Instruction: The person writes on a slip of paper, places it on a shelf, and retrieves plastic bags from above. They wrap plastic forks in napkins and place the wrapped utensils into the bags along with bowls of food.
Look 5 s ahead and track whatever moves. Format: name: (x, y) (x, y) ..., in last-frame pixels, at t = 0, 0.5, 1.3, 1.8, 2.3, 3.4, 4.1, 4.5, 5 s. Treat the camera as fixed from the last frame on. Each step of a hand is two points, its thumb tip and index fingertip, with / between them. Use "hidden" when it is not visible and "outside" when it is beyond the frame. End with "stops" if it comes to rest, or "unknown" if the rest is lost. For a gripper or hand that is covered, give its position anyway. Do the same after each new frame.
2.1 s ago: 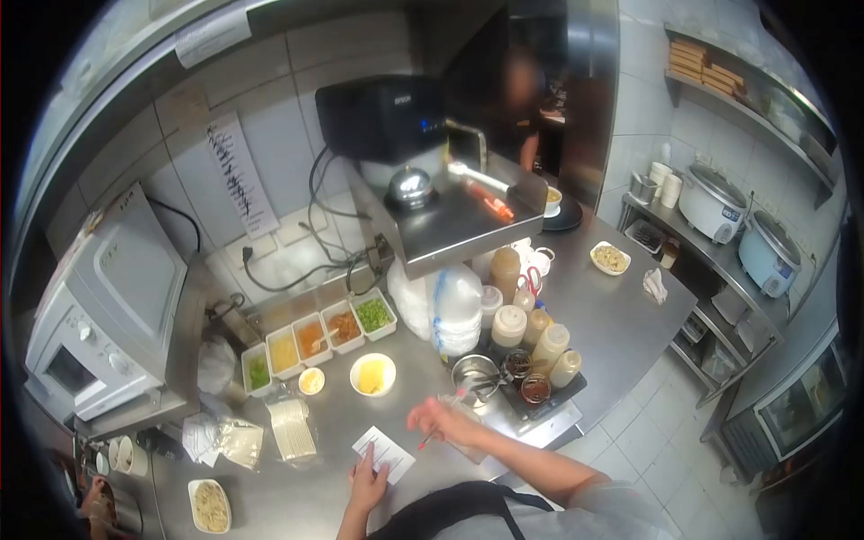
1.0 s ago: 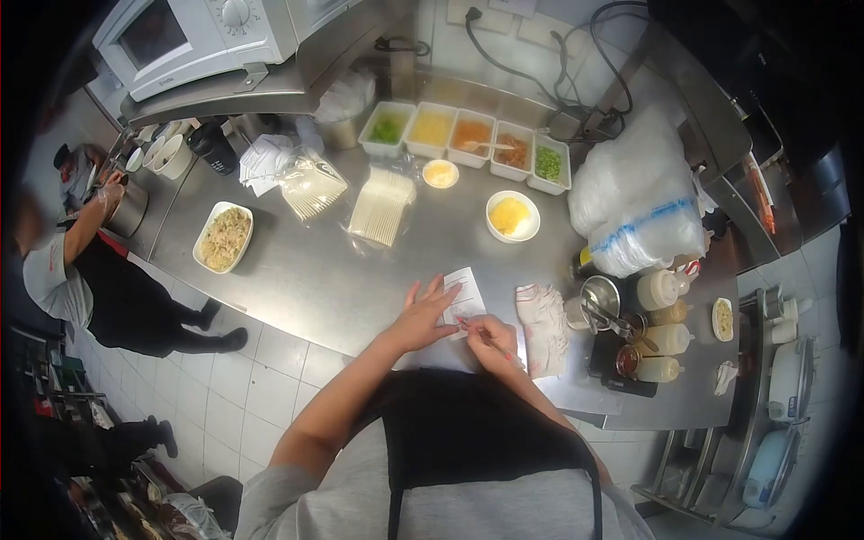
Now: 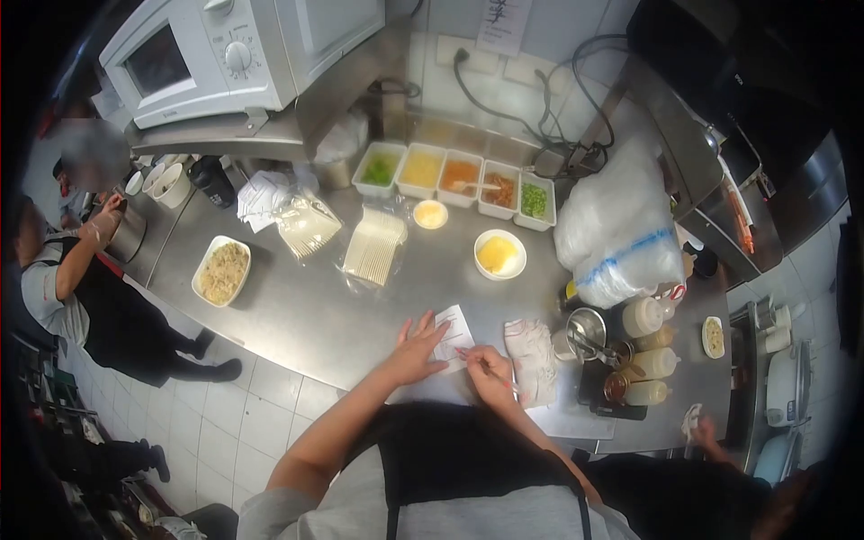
white paper order slip: (451, 337) (451, 334) (469, 67) hidden hidden hidden hidden hidden hidden
red pen: (486, 366) (474, 375) (478, 321) (480, 288) stops
white bowl of fried rice: (221, 271) (221, 271) (221, 271) (221, 271) (221, 271) (209, 248) stops
left hand: (445, 367)/(447, 325) (447, 367)/(447, 323) (427, 100)/(445, 81) unknown
right hand: (469, 359)/(469, 357) (461, 369)/(459, 367) (488, 354)/(495, 325) (486, 358)/(495, 335) (489, 353)/(494, 341) (528, 362)/(542, 359) (205, 10)/(195, 0) unknown

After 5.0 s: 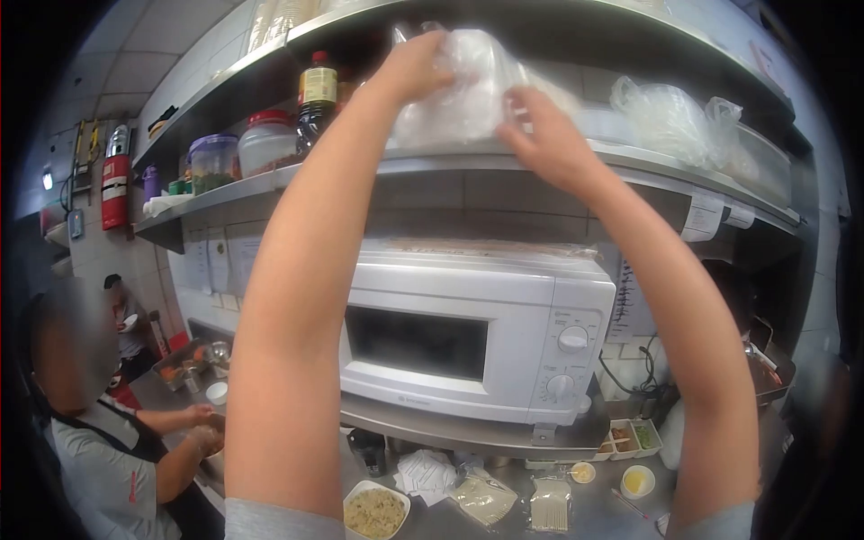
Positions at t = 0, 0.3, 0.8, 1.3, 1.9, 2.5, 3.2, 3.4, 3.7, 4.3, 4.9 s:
large plastic package of napkins: (466, 92) (463, 92) (453, 88) (483, 98) (483, 98) hidden hidden hidden hidden hidden hidden
stack of white napkins: hidden hidden (349, 59) (419, 392) (614, 490) (569, 526) outside outside outside outside outside
clear plastic bag with blue stripe: hidden hidden hidden hidden hidden (716, 436) (723, 401) (720, 391) (631, 486) outside outside
left hand: (468, 77)/(446, 40) (457, 76)/(427, 30) (359, 55)/(342, 50) (380, 394)/(358, 328) (548, 495)/(570, 458) (570, 537)/(564, 520) outside outside outside outside/(542, 539) (509, 518)/(508, 525)
right hand: (505, 124)/(510, 92) (497, 137)/(498, 92) (498, 152)/(490, 99) (523, 423)/(580, 263) (646, 487)/(652, 443) (714, 390)/(722, 377) (703, 363)/(700, 368) (685, 388)/(685, 389) (583, 539)/(580, 527) outside/(594, 525) (603, 516)/(604, 520)

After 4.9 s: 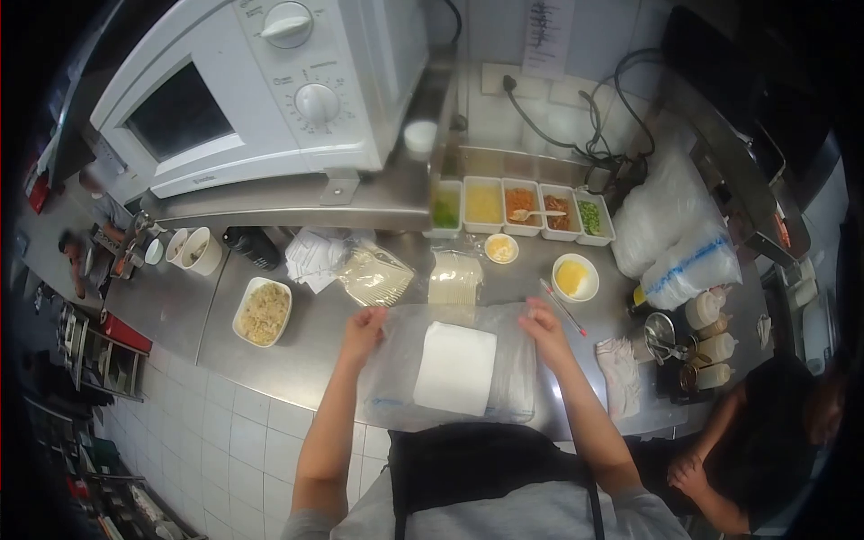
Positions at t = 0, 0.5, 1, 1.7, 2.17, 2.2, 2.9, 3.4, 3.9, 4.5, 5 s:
left hand: (387, 309)/(389, 318) (385, 309)/(383, 299) (404, 350)/(393, 324) (394, 401)/(378, 373) (415, 359)/(411, 332) (416, 352)/(413, 327) (421, 254)/(417, 251) (475, 306)/(453, 279) (657, 443)/(674, 429) (690, 437)/(705, 427) (690, 434)/(707, 427)
right hand: (519, 321)/(522, 326) (514, 307)/(518, 293) (497, 342)/(515, 312) (499, 381)/(513, 345) (481, 371)/(482, 356) (482, 372)/(482, 357) (539, 379)/(538, 372) (661, 425)/(664, 417) (686, 482)/(683, 486) (675, 399)/(667, 395) (672, 424)/(670, 424)

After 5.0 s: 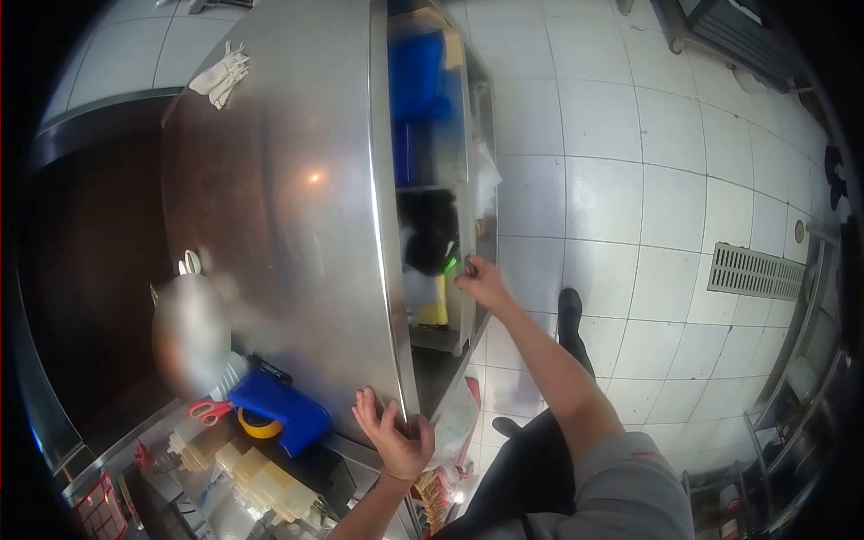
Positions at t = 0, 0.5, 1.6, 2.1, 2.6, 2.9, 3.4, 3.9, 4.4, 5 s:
pack of small blue-striped plastic bags: hidden hidden hidden (520, 311) (431, 536) outside outside stops
white cloth with red stripes: (350, 502) (350, 502) (350, 502) (350, 502) (350, 502) (338, 498) (359, 518) (348, 513) stops
left hand: (414, 421)/(393, 401) (414, 423)/(393, 402) (414, 426)/(391, 406) (420, 455)/(377, 438) outside outside outside outside outside outside
right hand: (453, 281)/(459, 268) (402, 292)/(394, 286) (417, 285)/(417, 282) (501, 405)/(486, 391) outside (352, 520)/(346, 517) (373, 530)/(371, 530) outside outside/(355, 539) outside/(355, 539)

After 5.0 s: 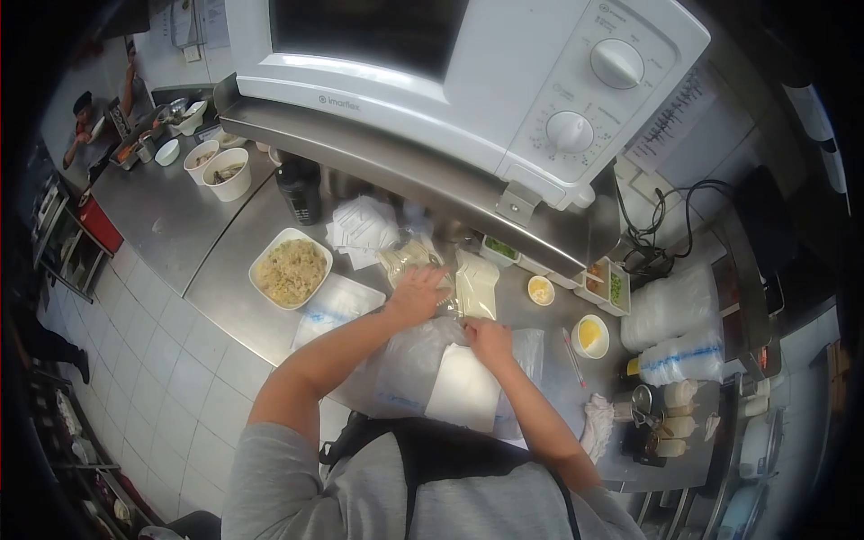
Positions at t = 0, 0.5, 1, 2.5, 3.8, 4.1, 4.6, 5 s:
cream plastic fork: hidden hidden hidden hidden (500, 319) (573, 316) hidden hidden
left hand: (434, 303)/(446, 291) (431, 294)/(440, 271) (445, 283)/(450, 270) (410, 270)/(411, 245) (476, 298)/(493, 277) (475, 301)/(488, 275) (455, 336)/(452, 321) (436, 353)/(434, 353)
right hand: (468, 331)/(465, 325) (471, 321)/(489, 311) (489, 321)/(497, 323) (513, 302)/(517, 306) (507, 342)/(510, 349) (565, 351)/(562, 353) (489, 304)/(501, 308) (496, 299)/(501, 300)

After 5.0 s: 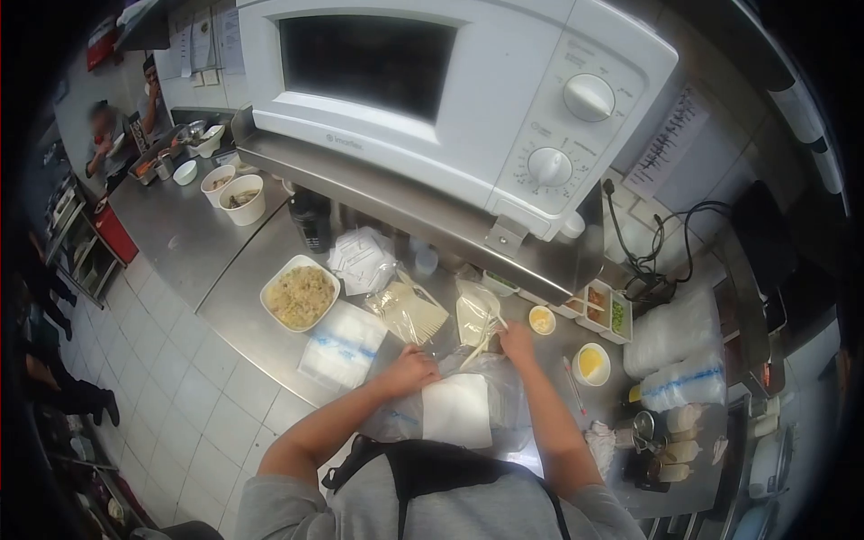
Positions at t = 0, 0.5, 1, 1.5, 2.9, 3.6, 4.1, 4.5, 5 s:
clear pack of plastic spoons: (408, 310) (408, 310) (419, 316) (402, 292) (399, 299) stops
cream plastic fork: hidden hidden (507, 329) hidden (531, 372) (523, 376) (528, 371) (478, 364) (431, 414)
cream plastic spoon: hidden hidden hidden hidden hidden hidden hidden (448, 337) (435, 419)
left hand: (436, 379)/(435, 379) (427, 405)/(427, 404) (436, 333)/(447, 306) (427, 308)/(421, 282) (430, 286)/(428, 281) (427, 279)/(426, 269) (444, 282)/(441, 273) (414, 359)/(407, 358) (402, 368)/(435, 374)
right hand: (497, 329)/(502, 329) (511, 326)/(515, 330) (519, 307)/(512, 292) (516, 311)/(531, 291) (520, 393)/(523, 392) (519, 393)/(523, 396) (524, 390)/(526, 389) (483, 374)/(471, 371) (441, 428)/(427, 428)

